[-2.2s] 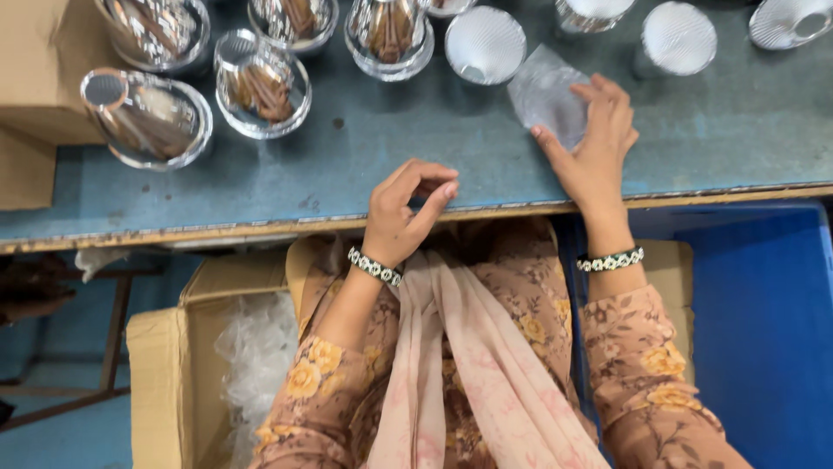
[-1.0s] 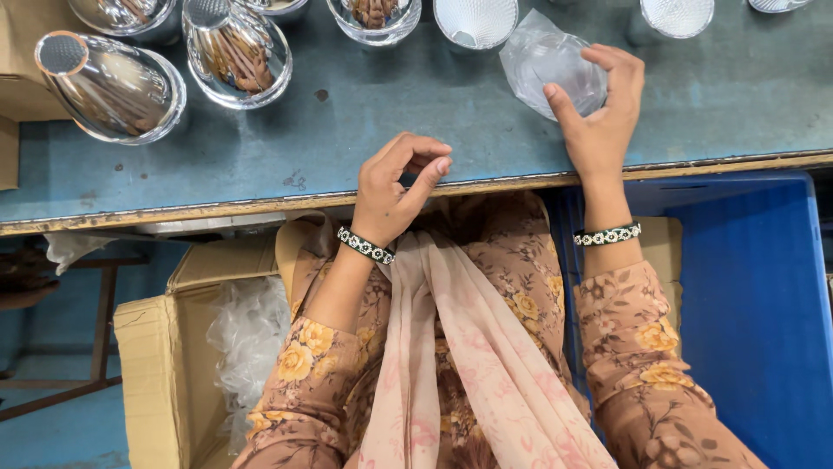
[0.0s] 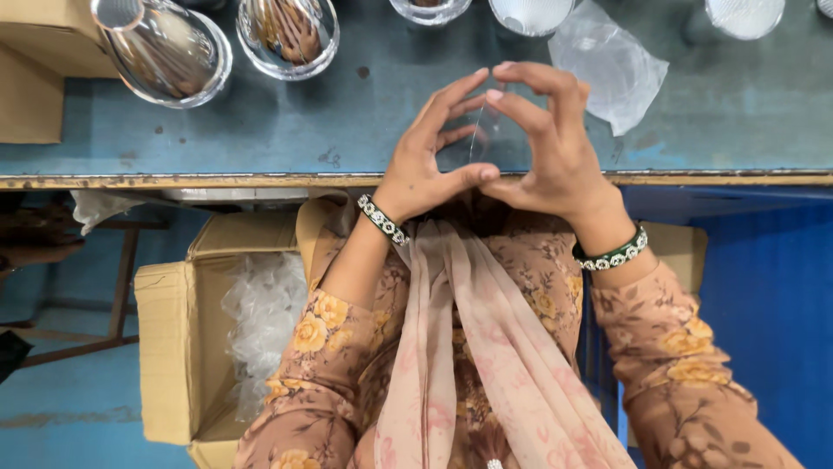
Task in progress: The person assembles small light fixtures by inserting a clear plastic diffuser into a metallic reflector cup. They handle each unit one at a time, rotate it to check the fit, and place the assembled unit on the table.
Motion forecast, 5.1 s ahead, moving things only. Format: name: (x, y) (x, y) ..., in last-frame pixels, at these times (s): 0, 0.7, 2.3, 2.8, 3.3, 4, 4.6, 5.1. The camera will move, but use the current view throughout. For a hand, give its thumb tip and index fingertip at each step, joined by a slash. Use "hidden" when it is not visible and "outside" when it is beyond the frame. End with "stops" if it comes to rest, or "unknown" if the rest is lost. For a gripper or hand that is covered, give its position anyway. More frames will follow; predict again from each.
clear plastic diffuser disc: (487, 128) (461, 105) (461, 98) (446, 87) (449, 85) (505, 139) (496, 153) (497, 151)
metallic reflector cup: hidden hidden hidden hidden (628, 54) (514, 137) (505, 151) (507, 148)
left hand: (493, 178)/(475, 77) (463, 144)/(437, 50) (469, 129)/(445, 49) (453, 121)/(432, 56) (452, 124)/(432, 50) (503, 184)/(491, 91) (516, 204)/(507, 110) (517, 201)/(505, 107)
right hand: (473, 165)/(497, 97) (574, 100)/(688, 29) unknown

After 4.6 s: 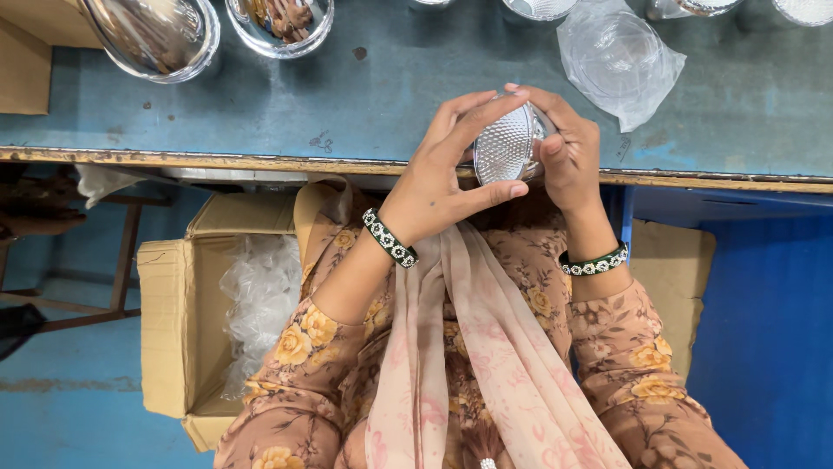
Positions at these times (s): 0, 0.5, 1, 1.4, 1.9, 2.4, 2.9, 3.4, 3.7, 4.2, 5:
clear plastic diffuser disc: (502, 143) (503, 141) (504, 143) (503, 145) (504, 152) (516, 117) (548, 105) (527, 138) (525, 134) (499, 135) (497, 124)
metallic reflector cup: (512, 141) (517, 138) (523, 139) (521, 141) (519, 148) (514, 118) (546, 109) (523, 122) (519, 113) (492, 129) (507, 116)
left hand: (521, 197)/(515, 97) (522, 194)/(513, 94) (521, 196)/(512, 98) (520, 198)/(514, 100) (522, 207)/(522, 105) (511, 167)/(553, 102) (522, 132)/(511, 30) (518, 149)/(523, 72) (514, 144)/(513, 66) (509, 136)/(514, 86) (506, 118)/(511, 64)
right hand: (550, 139)/(518, 91) (548, 148)/(521, 87) (547, 150)/(520, 93) (541, 153)/(519, 94) (544, 163)/(532, 102) (526, 159)/(541, 75) (547, 115)/(577, 63) (536, 134)/(542, 98) (549, 125)/(553, 96) (526, 132)/(536, 95) (522, 147)/(535, 77)

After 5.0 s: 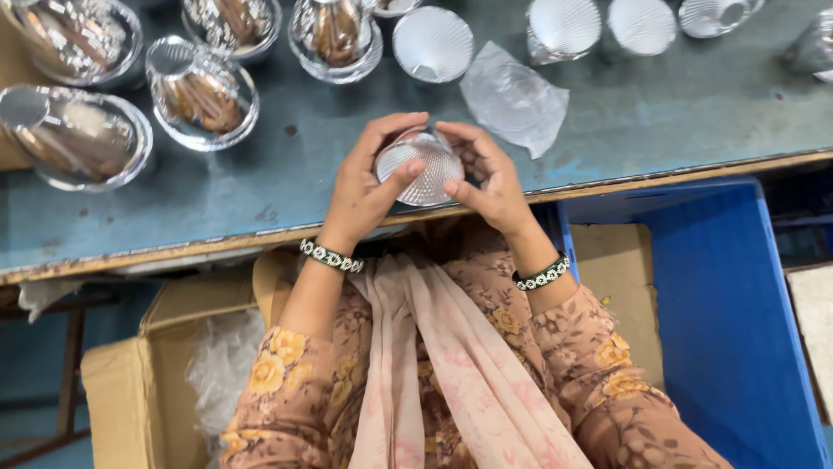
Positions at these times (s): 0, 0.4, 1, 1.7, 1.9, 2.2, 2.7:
clear plastic diffuser disc: (419, 171) (638, 17) (626, 15) hidden hidden hidden hidden
metallic reflector cup: (419, 165) (663, 13) (648, 8) (639, 31) (639, 31) (639, 31) hidden
metallic reflector cup: (564, 27) (564, 27) (564, 27) (564, 27) (547, 38) (537, 50) (548, 60)
left hand: (424, 165)/(418, 120) (419, 163)/(413, 124) (412, 161)/(409, 134) (411, 160)/(411, 133) (398, 147)/(403, 122) stops
right hand: (445, 187)/(444, 125) (591, 70)/outside (628, 63)/outside (559, 60)/(575, 48) (554, 64)/(573, 55) (539, 47)/(560, 41) (530, 68)/(552, 53)

